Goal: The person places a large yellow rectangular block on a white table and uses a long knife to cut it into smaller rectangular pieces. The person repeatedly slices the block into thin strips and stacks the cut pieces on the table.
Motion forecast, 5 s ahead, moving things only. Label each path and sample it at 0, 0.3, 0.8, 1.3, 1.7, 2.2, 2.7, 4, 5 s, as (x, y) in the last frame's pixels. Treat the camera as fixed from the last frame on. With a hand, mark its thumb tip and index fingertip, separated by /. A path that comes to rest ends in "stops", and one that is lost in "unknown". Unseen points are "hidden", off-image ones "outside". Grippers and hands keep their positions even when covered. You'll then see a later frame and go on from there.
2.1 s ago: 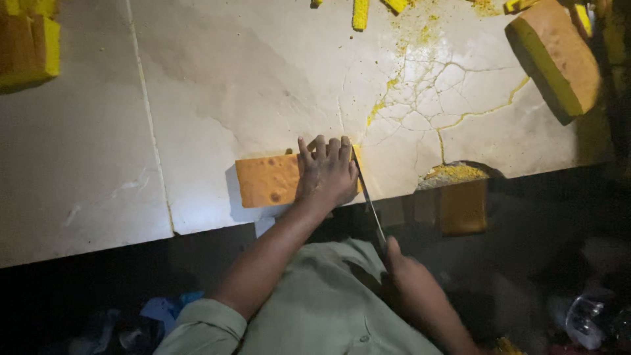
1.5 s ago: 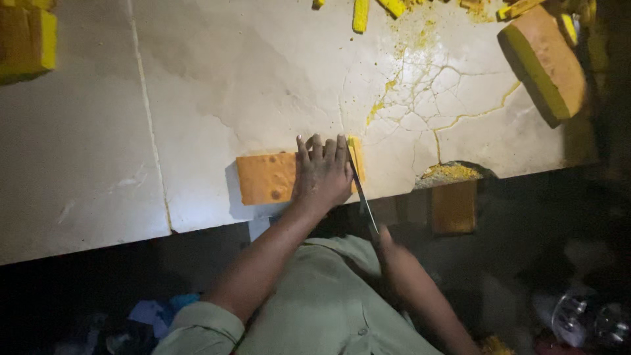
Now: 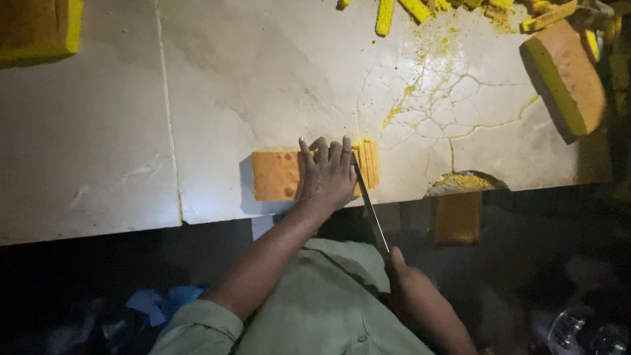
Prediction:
long knife: (375, 217) (356, 160) (364, 214) (353, 178) (347, 162) (360, 215) (341, 168) (326, 136) (344, 207)
left hand: (352, 170)/(345, 138) (350, 167)/(340, 135) (348, 170)/(339, 135) (343, 168)/(334, 136) (341, 166)/(332, 133) (339, 168)/(329, 135) (335, 166)/(326, 135) (324, 163)/(314, 133) (320, 167)/(311, 136)
right hand: (378, 277)/(386, 249) (359, 216)/(370, 191) (376, 240)/(370, 260) (365, 236)/(370, 205) (355, 220)/(361, 198) (360, 261)/(359, 263) (346, 231)/(355, 194) (324, 206)/(338, 173) (353, 252)/(356, 251)

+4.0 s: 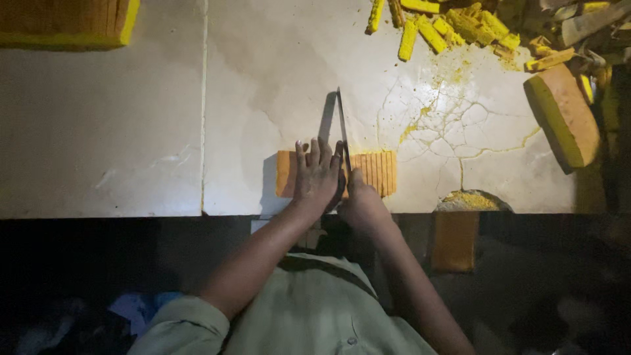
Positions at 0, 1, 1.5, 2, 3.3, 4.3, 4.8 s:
long knife: (346, 146) (355, 217) (338, 160) (339, 165) (331, 184) (322, 145) (324, 182)
left hand: (342, 171)/(336, 141) (338, 175)/(332, 144) (333, 173)/(327, 142) (331, 170)/(325, 140) (326, 174)/(318, 142) (317, 172)/(310, 138) (318, 177)/(310, 144)
right hand: (339, 211)/(354, 182) (362, 260)/(363, 261) (337, 222)/(347, 195) (332, 220)/(347, 203) (333, 241)/(344, 208) (320, 210)/(332, 184) (322, 239)/(335, 216)

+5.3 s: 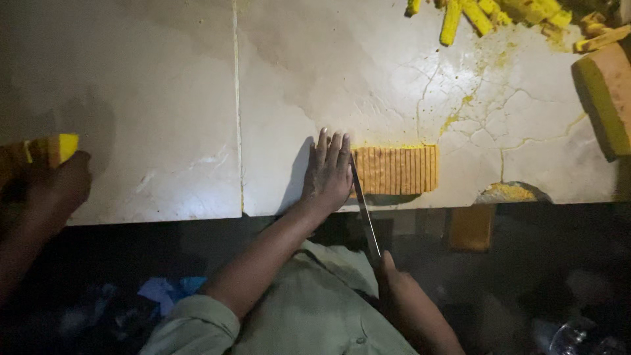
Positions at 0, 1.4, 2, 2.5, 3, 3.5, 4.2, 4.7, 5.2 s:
long knife: (367, 219) (361, 217) (345, 183) (337, 139) (336, 180) (341, 192) (397, 129) (421, 117) (227, 36)
yellow cake loaf with dimpled brown crust: (377, 171) (376, 169) (373, 169) (374, 167) (372, 170) (374, 169) (372, 167) (357, 158) (148, 53)
left hand: (347, 168)/(344, 136) (340, 166)/(337, 135) (335, 165)/(330, 132) (332, 159)/(330, 124) (331, 167)/(326, 131) (326, 168)/(323, 135) (297, 177)/(295, 158) (318, 188)/(300, 158) (150, 95)/(77, 54)
right hand: (365, 261)/(374, 257) (371, 241)/(356, 265) (349, 241)/(358, 214) (333, 202)/(347, 174) (345, 217)/(336, 238) (339, 244)/(350, 241) (404, 193)/(408, 187) (414, 169)/(420, 155) (240, 86)/(234, 66)

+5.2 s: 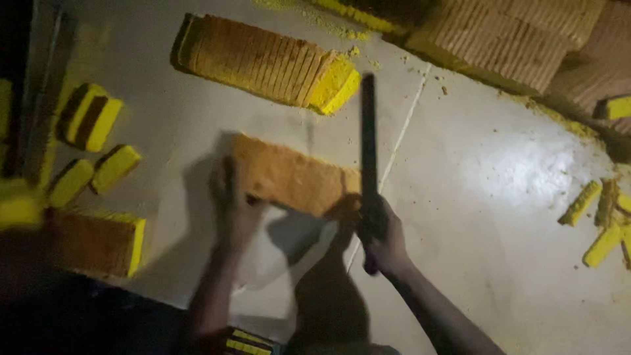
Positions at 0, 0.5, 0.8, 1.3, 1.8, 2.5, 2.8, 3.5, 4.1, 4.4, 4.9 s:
long knife: (370, 170) (394, 221) (467, 329) outside outside outside outside outside outside outside outside
yellow cake loaf with dimpled brown crust: (298, 178) (283, 124) stops
yellow cake loaf with golden crust: outside outside outside outside outside (614, 349) (488, 317) (468, 347) outside stops
left hand: (275, 194)/(235, 157) (259, 184)/(235, 162) (363, 316)/(359, 289) outside outside outside (463, 340)/(446, 324) outside outside outside outside
right hand: (363, 224)/(364, 200) (391, 266)/(396, 257) outside outside outside outside outside outside outside outside outside

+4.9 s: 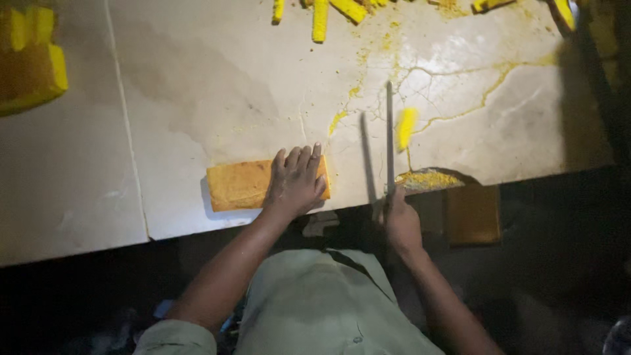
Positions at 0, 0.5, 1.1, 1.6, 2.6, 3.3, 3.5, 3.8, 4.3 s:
long knife: (390, 150) (333, 154) (334, 176) (344, 218) (328, 168) (323, 165) (302, 141) (335, 212) (309, 177)
yellow cake loaf with golden crust: (268, 183) (258, 190) (256, 183) (254, 182) (253, 180) (251, 179) (247, 180) stops
yellow cake end slice: (406, 128) (471, 84) stops
left hand: (323, 178)/(315, 145) (319, 172)/(313, 142) (323, 174)/(312, 144) (319, 176)/(307, 146) (312, 170)/(299, 139) (308, 171)/(294, 140) (304, 169)/(289, 138) (303, 174)/(290, 142) (299, 173)/(285, 143)
right hand: (397, 196)/(385, 211) (337, 207)/(349, 193) (347, 233)/(351, 204) (343, 285)/(357, 247) (340, 222)/(344, 195) (335, 226)/(339, 197) (313, 205)/(320, 179) (348, 267)/(348, 241) (317, 250)/(327, 212)

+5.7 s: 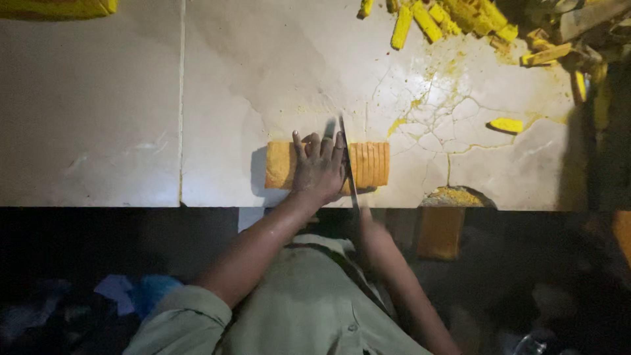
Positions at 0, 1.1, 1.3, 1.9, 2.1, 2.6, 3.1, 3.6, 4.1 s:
long knife: (352, 179) (341, 155) (336, 140) (335, 142) (339, 188) (328, 134) (328, 165) (336, 208) (324, 169)
left hand: (343, 166)/(337, 133) (336, 158)/(327, 128) (333, 161)/(326, 130) (328, 162)/(321, 130) (329, 164)/(322, 133) (325, 161)/(318, 127) (324, 164)/(317, 131) (319, 165)/(312, 132) (315, 161)/(308, 130)
right hand: (355, 234)/(362, 202) (341, 214)/(352, 188) (340, 207)/(351, 175) (330, 206)/(343, 178) (339, 249)/(349, 226) (322, 198)/(338, 168) (328, 221)/(343, 193) (335, 247)/(341, 250) (316, 232)/(339, 202)

